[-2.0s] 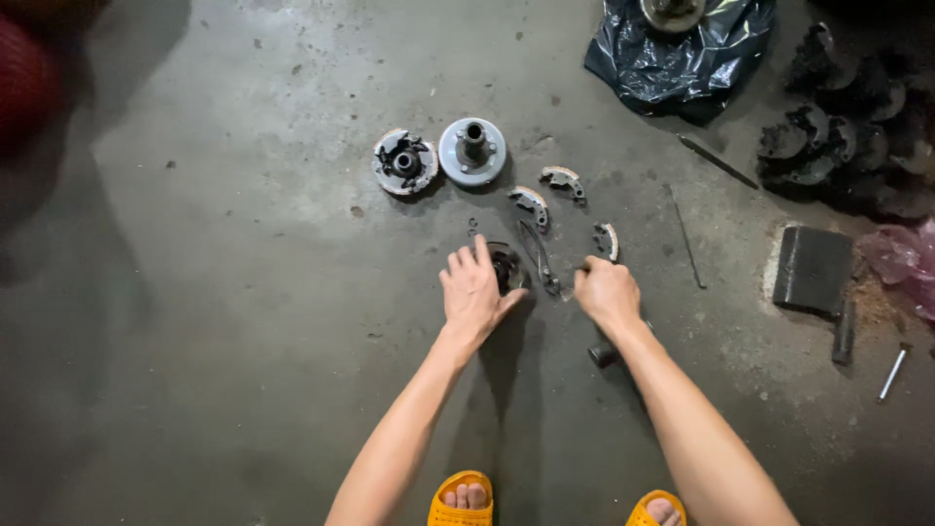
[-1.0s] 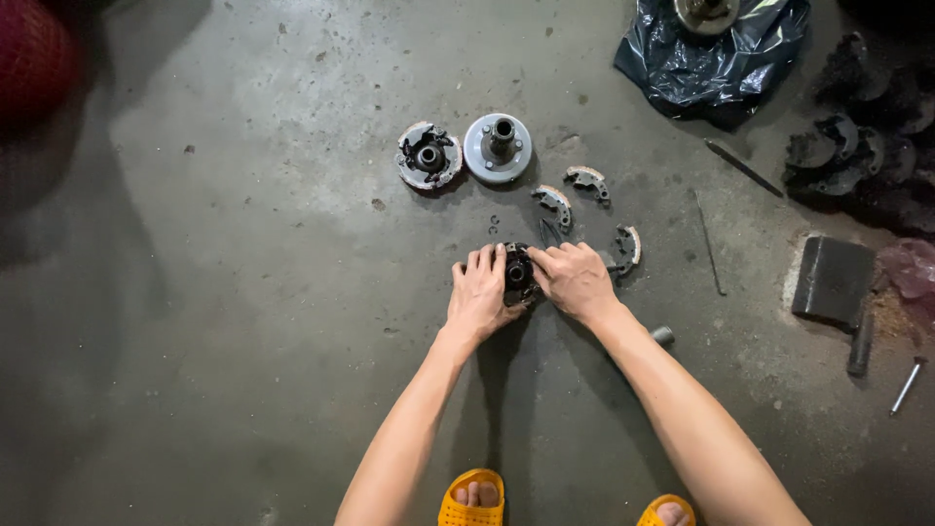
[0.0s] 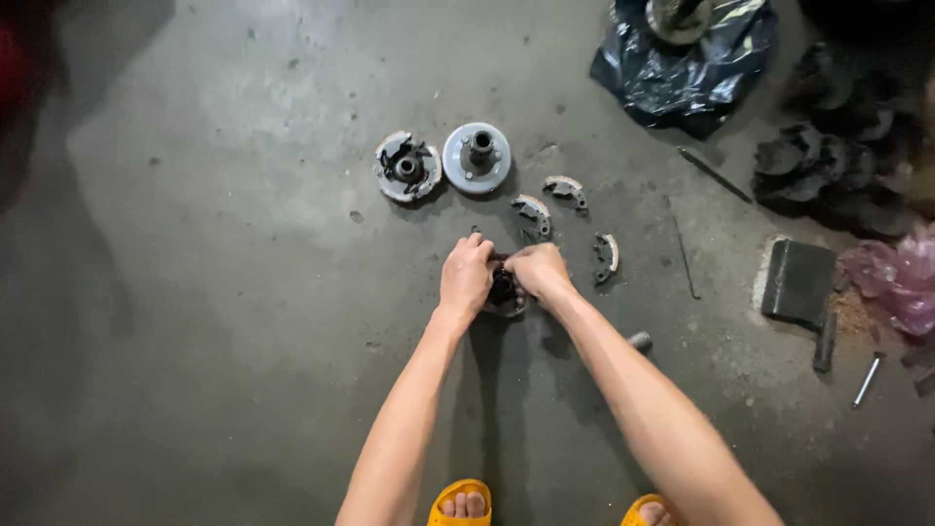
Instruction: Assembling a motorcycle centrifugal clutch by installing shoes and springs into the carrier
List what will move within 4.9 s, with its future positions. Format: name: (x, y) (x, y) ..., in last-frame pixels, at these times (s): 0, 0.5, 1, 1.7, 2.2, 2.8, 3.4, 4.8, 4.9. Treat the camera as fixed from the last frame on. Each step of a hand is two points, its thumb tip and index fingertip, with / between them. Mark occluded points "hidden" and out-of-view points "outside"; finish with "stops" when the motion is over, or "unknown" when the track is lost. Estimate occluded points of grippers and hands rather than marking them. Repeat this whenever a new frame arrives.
metal hammer: (638, 343) (638, 343) (646, 375) (720, 309) (579, 296) (535, 285) (544, 277) (671, 251) (671, 251)
pick tool with black handle: (501, 259) (597, 287) (647, 301) stops
left hand: (499, 267)/(488, 262) (494, 263)/(497, 265) (451, 242)/(457, 234) (635, 314)/(649, 302) (515, 306)/(486, 245) (520, 313)/(492, 246) (524, 307)/(499, 237) (468, 288)/(466, 289) (458, 277)/(455, 276)
right hand: (509, 268)/(505, 265) (596, 261)/(617, 231) (627, 399)/(642, 364) (688, 287)/(707, 279) (564, 315)/(570, 275) (534, 313)/(530, 271) (547, 302)/(551, 265) (515, 251)/(514, 246) (515, 250)/(513, 245)

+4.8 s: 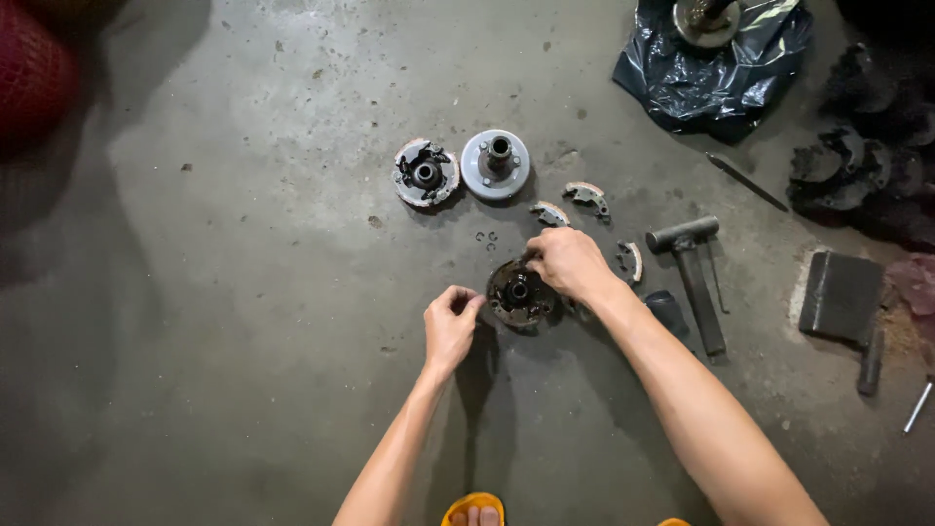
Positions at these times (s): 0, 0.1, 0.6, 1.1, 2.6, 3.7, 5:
dark clutch carrier plate with hub: (520, 292) (520, 292) (520, 292) (519, 289) (520, 312) (514, 296) (506, 291)
left hand: (481, 300)/(478, 300) (470, 288)/(468, 287) (497, 260)/(484, 232) (548, 318)/(488, 265) (542, 345)/(523, 320) (513, 320)/(515, 294) (512, 310)/(503, 294)
right hand: (531, 263)/(530, 257) (530, 262)/(529, 256) (509, 217)/(520, 211) (677, 277)/(704, 263) (550, 302)/(544, 288) (535, 345)/(529, 321) (617, 274)/(652, 254)

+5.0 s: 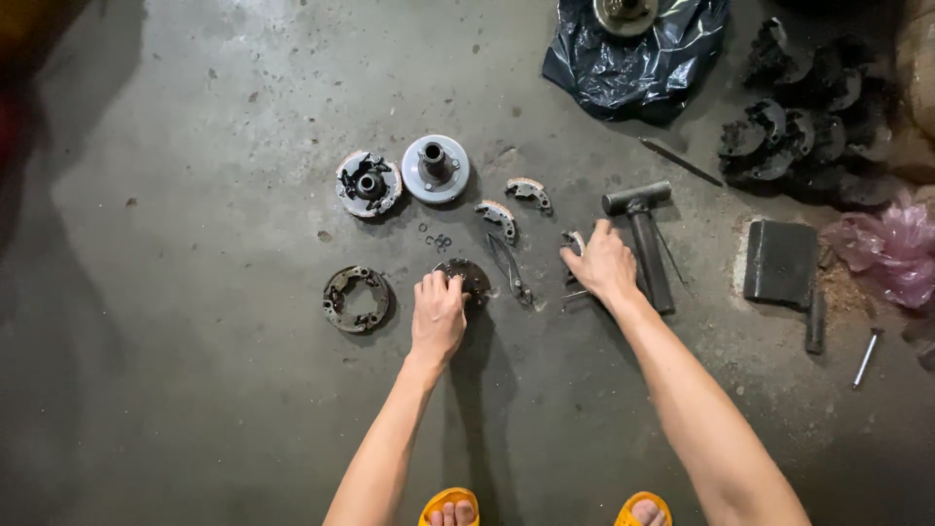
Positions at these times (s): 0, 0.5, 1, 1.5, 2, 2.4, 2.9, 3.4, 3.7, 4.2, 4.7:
pliers: (510, 269) (510, 269) (510, 269) (504, 258) (572, 259) stops
light grey clutch shoe: (576, 244) (555, 256) (486, 307) (493, 316) (493, 316) (493, 316) (407, 322) (407, 312) (407, 312) (407, 312) (404, 280)
light grey clutch shoe: (498, 216) (498, 216) (498, 216) (498, 216) (492, 209) (498, 263) (495, 305) (488, 299) (499, 310) (499, 310) (478, 336)
light grey clutch shoe: (529, 190) (529, 190) (529, 190) (529, 190) (529, 190) (529, 190) (529, 190) (529, 190) (516, 195) (522, 232) (499, 260)
right hand: (567, 252)/(599, 229) (560, 272)/(556, 247) (484, 322)/(483, 292) (516, 295)/(515, 270) (504, 225)/(513, 207) (507, 272)/(495, 247) (498, 319)/(488, 288) (489, 309)/(497, 292) (523, 224)/(536, 203) (529, 246)/(536, 231) (500, 275)/(499, 249)

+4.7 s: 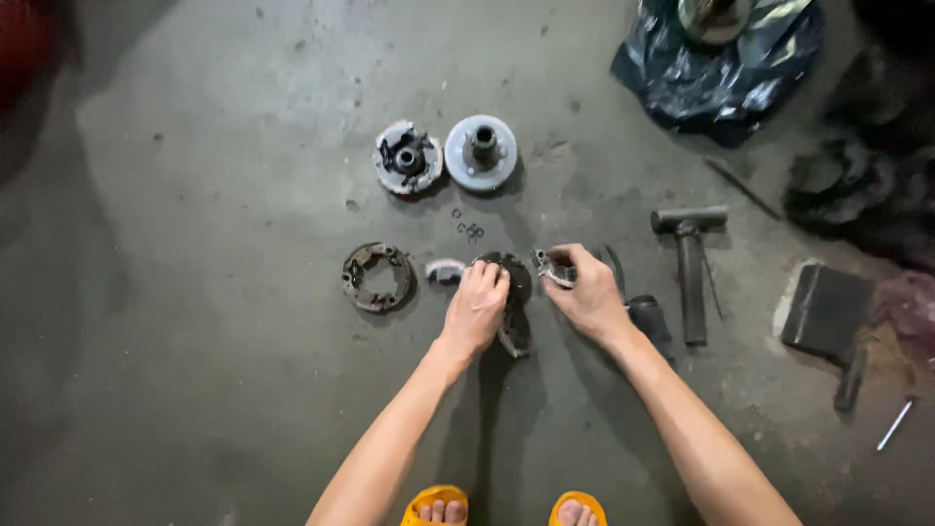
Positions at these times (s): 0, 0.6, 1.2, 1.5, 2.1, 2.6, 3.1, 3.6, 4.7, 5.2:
dark clutch carrier plate with hub: (508, 279) (500, 279) (531, 261) (547, 262) stops
light grey clutch shoe: (444, 270) (443, 269) (484, 249) (497, 251) stops
light grey clutch shoe: (511, 340) (508, 341) (546, 322) (564, 318) stops
light grey clutch shoe: (554, 269) (519, 265) (591, 226) (586, 236) stops
dark worn clutch shoe: (361, 259) (361, 259) (379, 280) (424, 298) (462, 308) (456, 305) (458, 322) (445, 294) (415, 289) (428, 281)
dark worn clutch shoe: (405, 270) (405, 270) (417, 287) (465, 296) (482, 312) (476, 299) (487, 284) (499, 301) stops
dark worn clutch shoe: (375, 302) (375, 302) (394, 324) (443, 334) (465, 347) (476, 334) (476, 349) (487, 374) stops
left hand: (506, 286)/(504, 273) (499, 288)/(503, 274) (379, 298)/(361, 281) (423, 314)/(424, 293) (450, 298)/(468, 288) (462, 317)/(454, 305) (458, 318)/(452, 327) (444, 293)/(450, 292) (420, 299)/(414, 283) (433, 293)/(424, 265)
right hand: (547, 282)/(550, 256) (528, 279)/(514, 258) (549, 258)/(542, 229) (460, 313)/(463, 284) (479, 320)/(474, 293) (478, 309)/(478, 280) (482, 283)/(490, 260) (488, 305)/(480, 301) (655, 277)/(655, 270) (704, 295)/(710, 297)

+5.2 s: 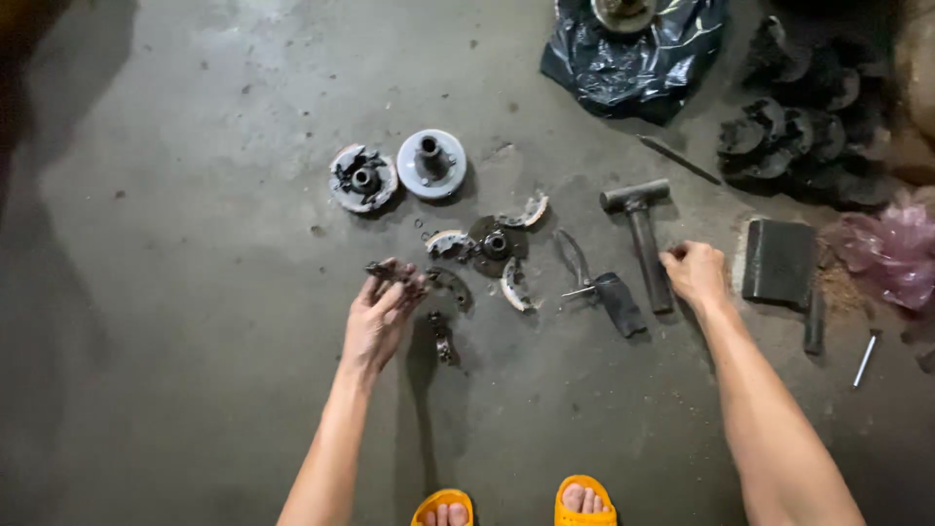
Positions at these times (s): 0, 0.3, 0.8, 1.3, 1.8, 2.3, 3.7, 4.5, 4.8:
dark worn clutch shoe: (396, 275) (392, 281) (401, 276) (402, 273) (436, 314) (371, 267) stops
dark worn clutch shoe: (453, 285) (453, 285) (453, 285) (453, 285) (453, 285) (453, 285) (417, 260) (415, 267) (418, 269)
thin metal rod: (668, 254) (658, 250) (655, 259) (457, 281) (530, 297) (577, 262) (483, 309) (454, 278) (470, 265)
left hand: (401, 285)/(390, 261) (400, 291)/(391, 267) (404, 287)/(406, 257) (418, 281)/(411, 251) (445, 340)/(446, 309) (435, 268)/(448, 256) (429, 264)/(418, 256) (417, 275)/(415, 252) (423, 278)/(419, 252)
right hand: (666, 258)/(673, 260) (665, 256)/(670, 259) (666, 264)/(666, 229) (493, 278)/(482, 273) (443, 344)/(461, 330) (502, 273)/(506, 264) (444, 271)/(447, 267) (461, 265)/(457, 262) (469, 256)/(468, 264)

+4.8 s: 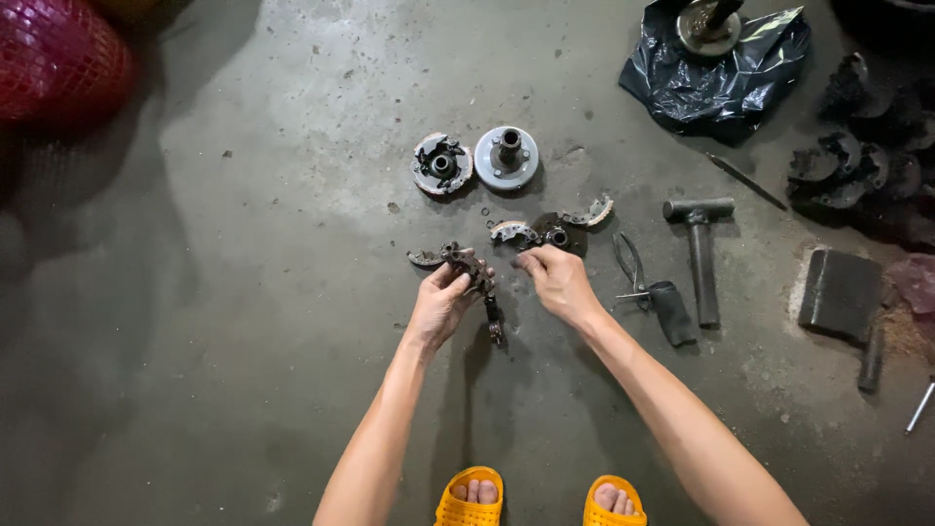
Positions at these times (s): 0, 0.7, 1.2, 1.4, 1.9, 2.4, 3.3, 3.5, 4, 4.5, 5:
dark worn clutch shoe: (467, 266) (467, 267) (478, 281) (484, 281) (449, 253) (432, 262) stops
dark worn clutch shoe: (494, 320) (494, 320) (494, 320) (494, 320) (494, 320) (509, 316) (481, 271) (483, 265) (471, 261) (488, 276) (484, 275)
thin metal rod: (523, 264) (552, 281) (588, 290) (585, 293) (617, 275) (592, 295) (538, 335) (541, 318) (549, 304) (557, 289) (601, 299)
left hand: (470, 276)/(468, 252) (471, 281)/(468, 255) (486, 298)/(479, 270) (485, 293)/(481, 270) (453, 266)/(455, 245) (463, 311)/(461, 314) (483, 275)/(481, 265) (487, 272)/(478, 261) (473, 277)/(467, 260) (489, 282)/(486, 265) (484, 284)/(475, 270)
right hand: (518, 259)/(515, 267) (503, 284)/(507, 280) (489, 311)/(510, 297) (481, 310)/(514, 305) (549, 263)/(549, 267) (491, 314)/(508, 307) (503, 289)/(505, 285) (504, 282)/(502, 279) (531, 285)/(539, 281) (512, 286)/(513, 282) (502, 294)/(521, 291)

